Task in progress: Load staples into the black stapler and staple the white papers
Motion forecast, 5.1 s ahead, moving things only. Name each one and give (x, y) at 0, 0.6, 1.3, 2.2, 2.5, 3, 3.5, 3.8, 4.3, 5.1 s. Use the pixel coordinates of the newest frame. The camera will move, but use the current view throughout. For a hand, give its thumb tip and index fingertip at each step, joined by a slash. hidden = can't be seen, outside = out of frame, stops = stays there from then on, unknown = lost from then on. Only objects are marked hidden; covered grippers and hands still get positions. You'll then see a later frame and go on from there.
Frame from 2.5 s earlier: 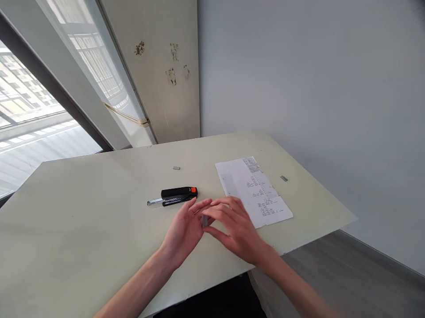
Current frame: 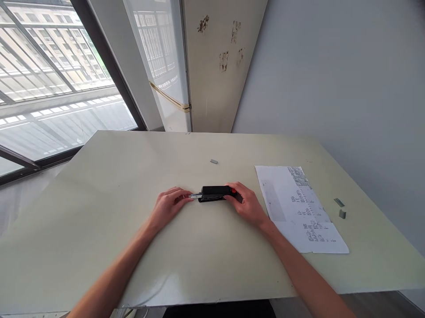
black stapler with orange button: (218, 193) (219, 190) (217, 192) (219, 193) (219, 193) (216, 196) (216, 196) (207, 199) (202, 204) (203, 206)
left hand: (191, 197)/(192, 195) (189, 194)/(190, 193) (190, 197)/(192, 195) (193, 199)/(194, 197) (193, 200)/(194, 198) (203, 239)/(202, 234) (211, 192)/(228, 197) (213, 208)/(213, 198) (209, 209)/(209, 201) (209, 212)/(207, 203)
right hand: (226, 195)/(223, 190) (226, 194)/(224, 188) (225, 195)/(223, 190) (226, 197)/(223, 190) (226, 196)/(224, 190) (226, 203)/(227, 179) (230, 226)/(227, 220) (226, 232)/(227, 224) (232, 217)/(231, 216) (222, 217)/(221, 216)

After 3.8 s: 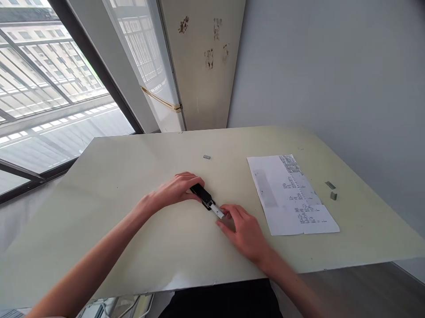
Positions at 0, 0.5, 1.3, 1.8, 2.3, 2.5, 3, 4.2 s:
black stapler with orange button: (200, 193) (196, 198) (196, 200) (191, 202) (190, 197) (192, 198) (191, 198) (204, 225)
left hand: (205, 200)/(205, 191) (201, 201)/(202, 194) (201, 204)/(200, 197) (195, 209)/(197, 200) (195, 200)/(195, 194) (197, 201)/(196, 195) (196, 199)/(196, 193) (208, 231)/(208, 222)
right hand: (219, 221)/(219, 214) (225, 207)/(225, 207) (215, 208)/(214, 207) (212, 221)/(214, 215) (215, 206)/(215, 207) (219, 207)/(219, 206) (217, 208)/(217, 207) (223, 205)/(215, 198)

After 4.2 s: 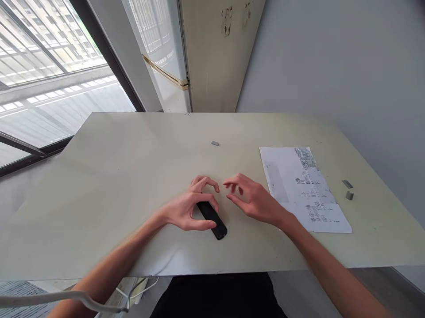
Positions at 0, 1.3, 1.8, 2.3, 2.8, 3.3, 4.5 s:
black stapler with orange button: (211, 216) (243, 196) (235, 180) (233, 176) (233, 176) (236, 183) (239, 182)
silver strip of staples: (215, 143) (215, 143) (215, 143) (215, 143) (215, 143) (215, 143) (209, 180)
left hand: (216, 224)/(214, 213) (189, 181)/(187, 183) (189, 181)/(187, 184) (189, 181)/(188, 184) (194, 182)/(193, 184) (215, 184)/(215, 182) (210, 182)/(213, 179)
right hand: (231, 196)/(223, 189) (247, 204)/(246, 191) (239, 186)/(239, 178) (246, 162)/(239, 167) (246, 160)/(240, 165) (235, 188)/(233, 180) (237, 187)/(237, 179)

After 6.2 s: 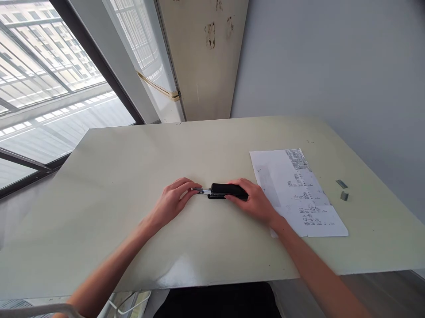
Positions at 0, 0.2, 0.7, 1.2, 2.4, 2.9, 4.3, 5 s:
black stapler with orange button: (229, 191) (229, 190) (229, 191) (228, 197) (317, 211) (293, 228) (253, 218) (240, 217)
white papers with writing: (294, 192) (294, 192) (294, 192) (294, 192) (278, 200) (190, 238) (194, 237) (206, 238)
left hand: (196, 190)/(202, 190) (196, 191)/(201, 190) (200, 193)/(203, 191) (204, 209)/(203, 206) (256, 245)/(266, 221) (224, 225)/(232, 202) (214, 313)/(225, 262) (226, 253)/(237, 228)
right hand: (227, 195)/(226, 188) (227, 196)/(226, 187) (226, 195)/(226, 188) (225, 202)/(225, 195) (318, 216)/(319, 208) (290, 233)/(288, 224) (245, 223)/(248, 215) (238, 188)/(233, 191)

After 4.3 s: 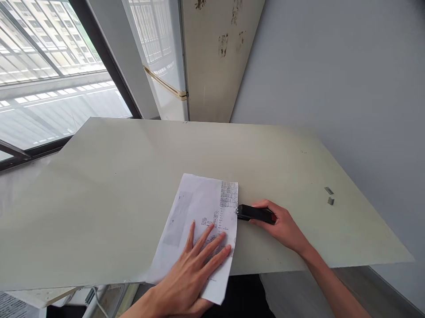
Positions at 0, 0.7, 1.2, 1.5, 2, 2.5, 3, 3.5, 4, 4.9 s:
black stapler with orange button: (256, 214) (245, 212) (238, 209) (239, 210) (238, 210) (238, 210) (234, 210) (243, 209) (246, 202) (251, 190)
white papers with writing: (198, 231) (203, 233) (202, 236) (204, 238) (205, 239) (206, 240) (206, 240) (203, 239) (192, 237) (211, 260)
left hand: (220, 300)/(233, 251) (231, 246)/(242, 223) (230, 246)/(238, 224) (233, 247)/(240, 224) (235, 247)/(240, 224) (235, 249)/(239, 225) (235, 250)/(239, 225) (226, 250)/(235, 224) (189, 234)/(196, 208) (248, 192)/(249, 182)
right hand: (250, 218)/(251, 212) (246, 185)/(239, 189) (239, 186)/(233, 191) (240, 186)/(234, 192) (240, 186)/(234, 193) (240, 187)/(235, 192) (234, 190)/(231, 180) (248, 191)/(240, 182) (251, 204)/(244, 191) (234, 266)/(225, 239)

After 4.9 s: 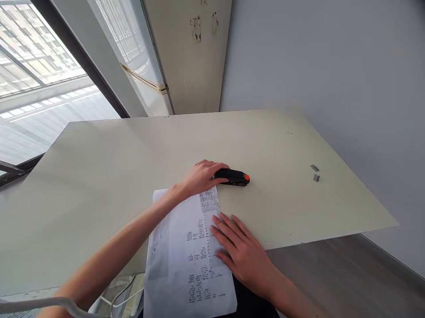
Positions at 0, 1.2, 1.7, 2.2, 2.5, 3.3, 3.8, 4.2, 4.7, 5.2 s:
black stapler with orange button: (230, 178) (181, 156) (181, 155) (178, 151) stops
white papers with writing: (189, 247) (242, 205) (245, 198) (242, 194) (239, 191) (236, 187) stops
left hand: (228, 180)/(230, 170) (179, 159)/(176, 153) (179, 159)/(176, 153) (197, 175)/(197, 158) (221, 213)/(232, 194) (216, 200)/(226, 187) (215, 199)/(226, 187) stops
right hand: (218, 251)/(207, 228) (258, 203)/(257, 184) (262, 195)/(256, 177) (258, 187)/(252, 170) (257, 186)/(246, 168) (266, 181)/(262, 164) (261, 185)/(257, 167) (270, 192)/(264, 174) (274, 143)/(277, 139) (313, 127)/(308, 133)

